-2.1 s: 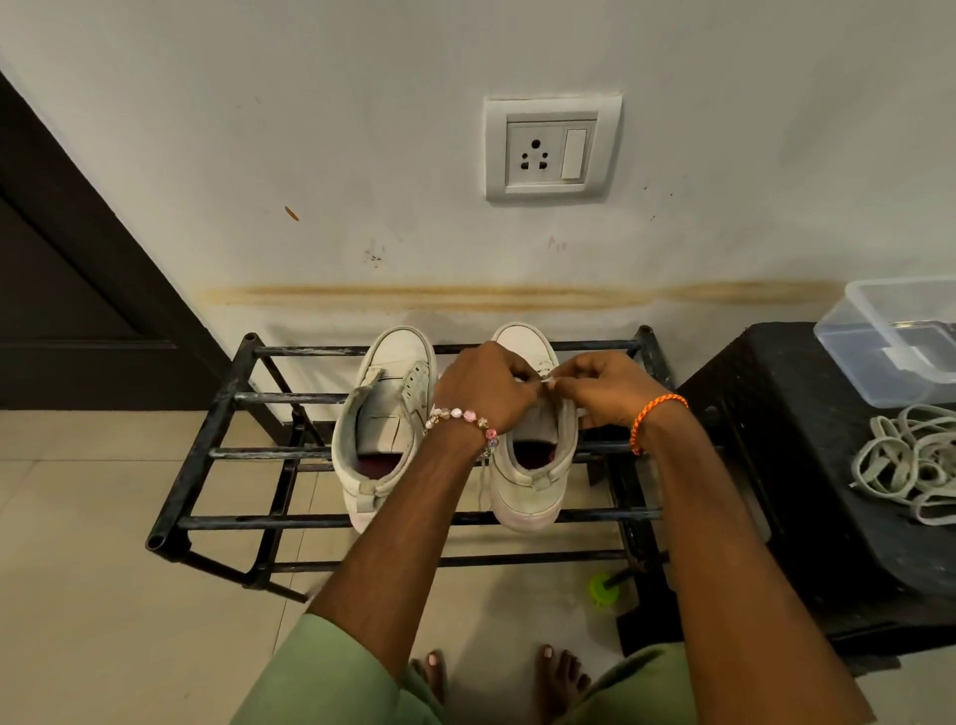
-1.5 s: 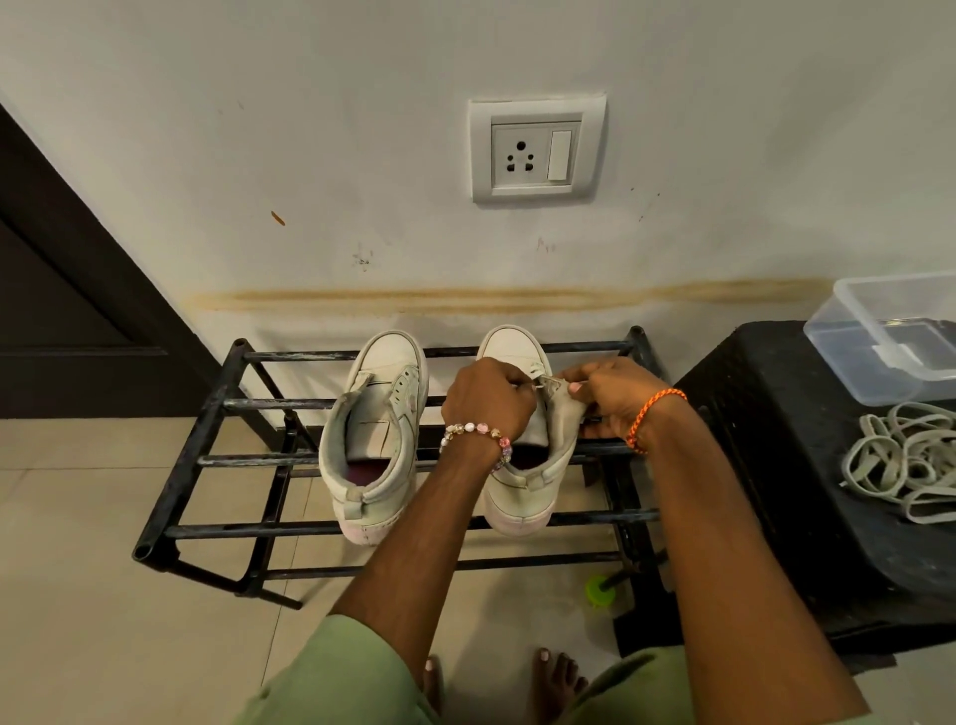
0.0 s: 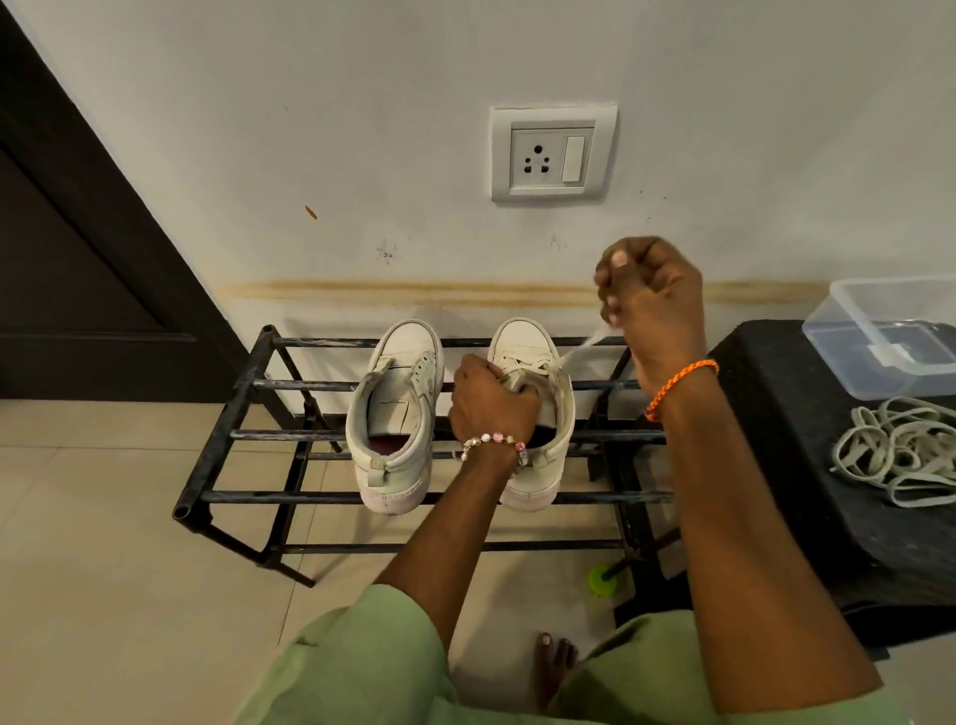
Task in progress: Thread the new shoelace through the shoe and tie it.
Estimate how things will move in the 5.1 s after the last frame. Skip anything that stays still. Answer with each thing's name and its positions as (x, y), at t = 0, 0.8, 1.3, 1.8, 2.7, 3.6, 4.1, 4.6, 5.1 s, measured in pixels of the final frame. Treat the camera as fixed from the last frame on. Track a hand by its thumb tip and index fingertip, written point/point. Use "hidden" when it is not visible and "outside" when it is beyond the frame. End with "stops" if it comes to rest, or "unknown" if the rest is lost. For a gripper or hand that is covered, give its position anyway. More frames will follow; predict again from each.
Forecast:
white shoelace: (586, 345) (578, 313) (562, 369) (590, 325) (581, 338) (576, 353) (549, 368) (559, 370) (584, 353)
left hand: (527, 385)/(498, 373) (520, 395)/(509, 387) (518, 395)/(515, 393) (517, 400)/(516, 393) (522, 397)/(517, 393) (525, 392)/(516, 388) (507, 378)/(500, 385) (492, 373)/(492, 381) (536, 375)/(524, 379)
right hand: (615, 257)/(609, 261) (596, 275)/(601, 282) (554, 360)/(560, 379) (598, 290)/(597, 303) (580, 311)/(582, 323) (573, 336)/(580, 355) (550, 361)/(554, 368) (559, 366)/(562, 373) (610, 345)/(610, 313)

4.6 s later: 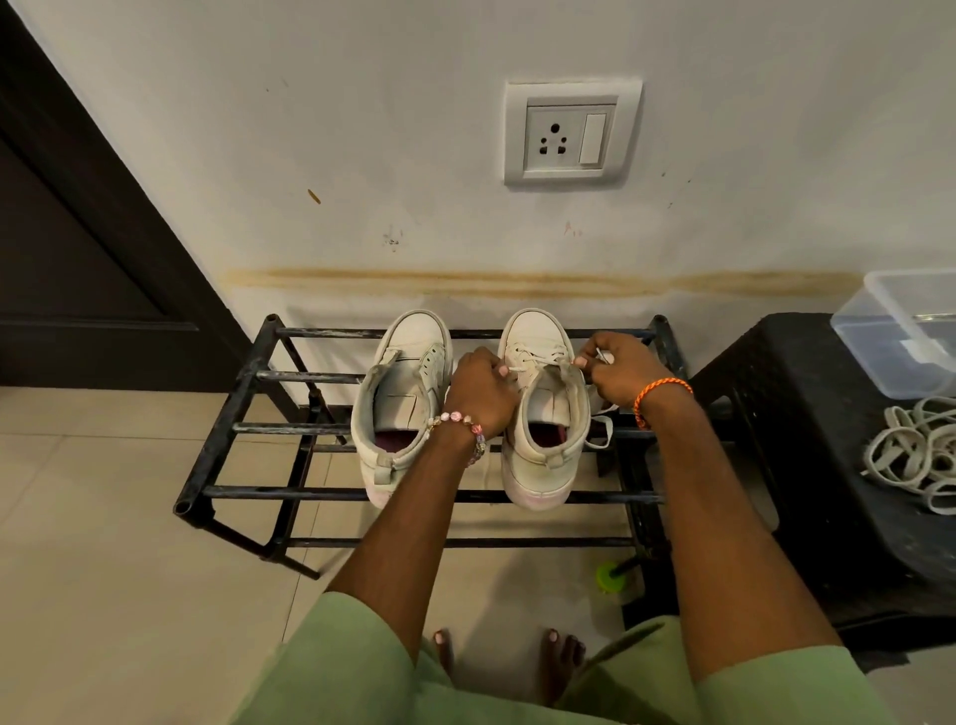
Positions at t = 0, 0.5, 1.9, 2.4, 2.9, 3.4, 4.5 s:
white shoelace: (574, 363) (601, 346) (530, 372) (530, 372) (522, 368) (499, 334) (525, 313)
left hand: (504, 366)/(503, 373) (551, 369)/(537, 373) (506, 379)/(515, 378) (511, 379)/(517, 375) (518, 365)/(517, 372) (471, 294)/(486, 286) (513, 274)/(526, 279)
right hand: (574, 359)/(576, 366) (629, 338)/(629, 304) (543, 370)/(539, 365) (529, 380)/(527, 375) (529, 370)/(538, 361) (560, 383)/(592, 362) (553, 385)/(576, 379)

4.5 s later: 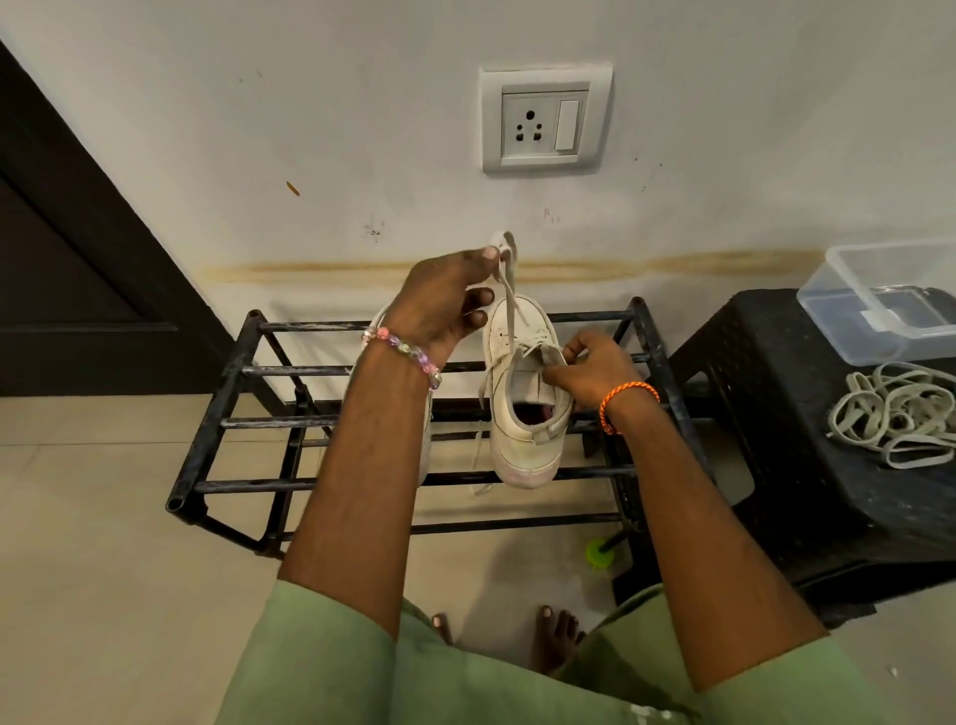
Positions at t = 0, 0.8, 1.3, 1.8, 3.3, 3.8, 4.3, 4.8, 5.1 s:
white shoelace: (508, 296) (511, 346) (495, 326) (506, 346) (510, 348) (488, 368) (503, 354) (506, 297) (531, 233)
left hand: (495, 258)/(507, 262) (509, 338)/(506, 355) (489, 278)/(494, 290) (504, 340)/(508, 354) (510, 341)/(500, 363) (485, 352)/(491, 364) (491, 353)/(490, 368) (498, 260)/(514, 238) (425, 294)/(397, 292)
right hand: (538, 366)/(560, 359) (539, 371)/(558, 358) (538, 371)/(560, 358) (541, 370)/(568, 367) (538, 358)/(552, 346) (540, 361)/(553, 356) (543, 354)/(556, 353) (492, 314)/(471, 308) (570, 205)/(549, 226)

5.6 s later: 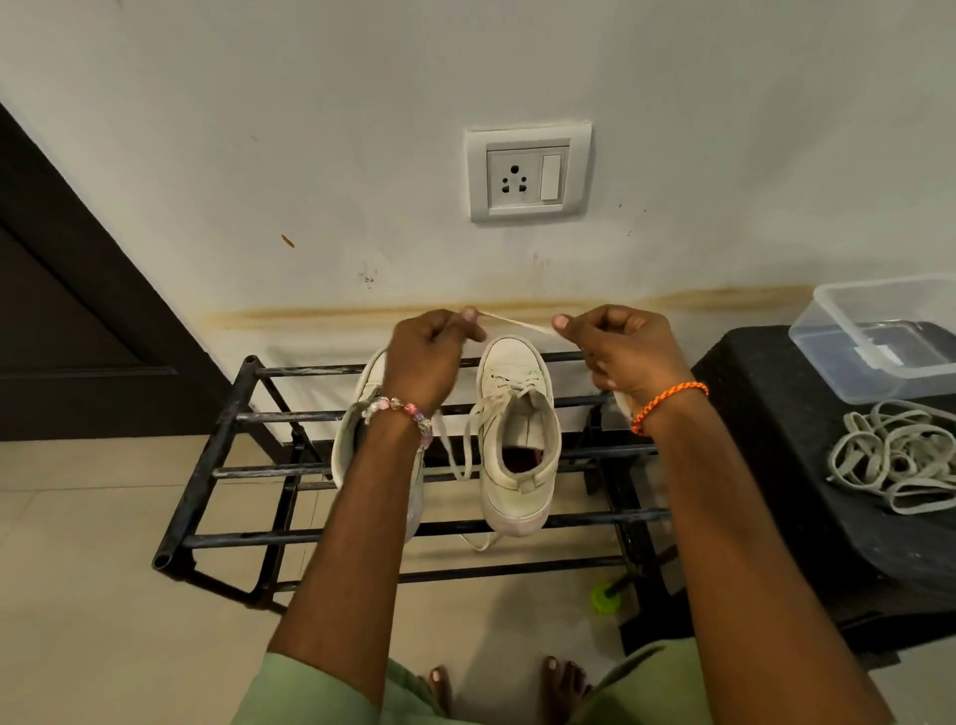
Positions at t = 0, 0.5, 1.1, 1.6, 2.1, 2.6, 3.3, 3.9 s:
white shoelace: (511, 321) (482, 338) (528, 353) (529, 388) (535, 391) (541, 389) (554, 372) (542, 390)
left hand: (472, 308)/(486, 338) (400, 313)/(420, 340) (520, 343)/(525, 348) (523, 376)/(522, 372) (532, 390)/(529, 385) (536, 384)/(529, 391) (518, 409)/(513, 376) (513, 413)/(501, 411)
right hand: (554, 319)/(568, 335) (574, 358)/(580, 361) (535, 338)/(543, 349) (539, 394)/(537, 390) (561, 398)/(553, 399) (559, 391)/(552, 393) (576, 348)/(570, 350) (551, 392)/(546, 398)

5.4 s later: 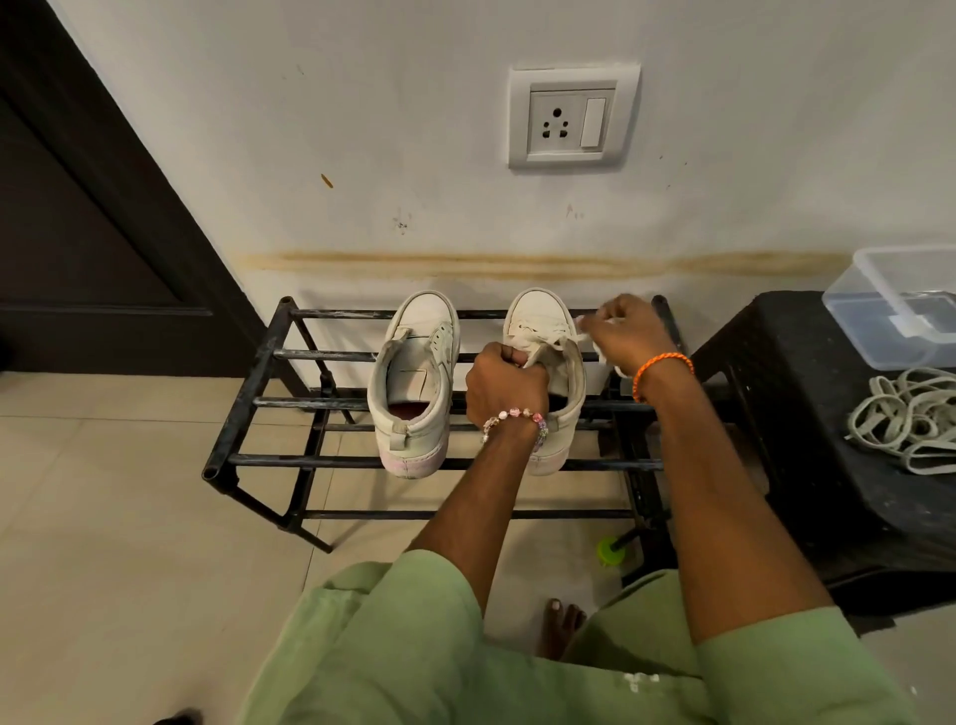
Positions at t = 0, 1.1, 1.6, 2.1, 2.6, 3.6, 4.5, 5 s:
white shoelace: (571, 339) (581, 356) (583, 352) (582, 346) (607, 390) (535, 351) (522, 306) (541, 355)
left hand: (536, 359)/(528, 357) (567, 365)/(518, 343) (518, 339)/(511, 352) (503, 346)/(502, 357) (558, 356)/(537, 350) (523, 361)/(526, 353) (487, 253)/(504, 244) (535, 344)/(527, 344)
right hand: (577, 310)/(588, 323) (577, 317)/(578, 345) (575, 331)/(578, 338) (590, 334)/(589, 342) (605, 325)/(588, 336) (550, 342)/(548, 338) (564, 378)/(588, 348) (557, 374)/(583, 368)

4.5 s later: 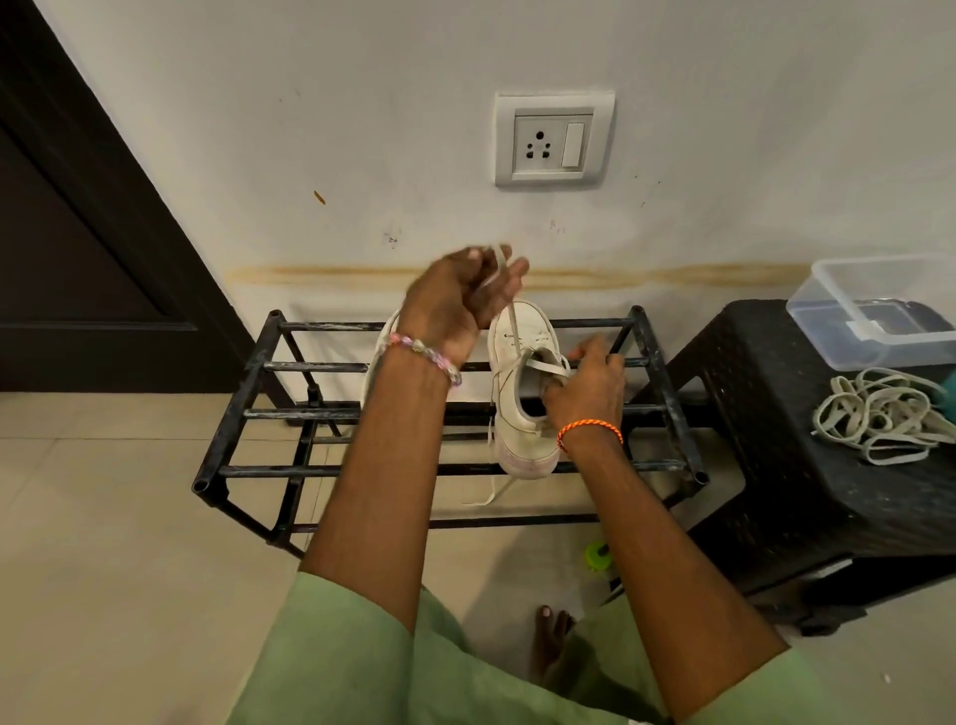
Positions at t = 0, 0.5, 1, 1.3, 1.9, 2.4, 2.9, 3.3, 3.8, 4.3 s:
white shoelace: (512, 314) (529, 362) (527, 354) (520, 345) (521, 311) (530, 361) (517, 314) (535, 354) (514, 329) (522, 351)
left hand: (479, 264)/(495, 256) (524, 351)/(516, 351) (523, 339)/(517, 345) (522, 323)/(512, 343) (524, 263)/(527, 268) (522, 351)/(513, 352) (506, 284)/(512, 285) (529, 347)/(513, 358) (503, 304)/(507, 315) (523, 351)/(511, 362)
right hand: (551, 383)/(574, 354) (545, 380)/(570, 373) (549, 381)/(566, 370) (549, 381)/(567, 372) (540, 383)/(562, 380) (541, 384)/(566, 377) (541, 382)/(582, 362) (543, 365)/(565, 360) (543, 357)/(554, 341) (535, 351)/(549, 349)

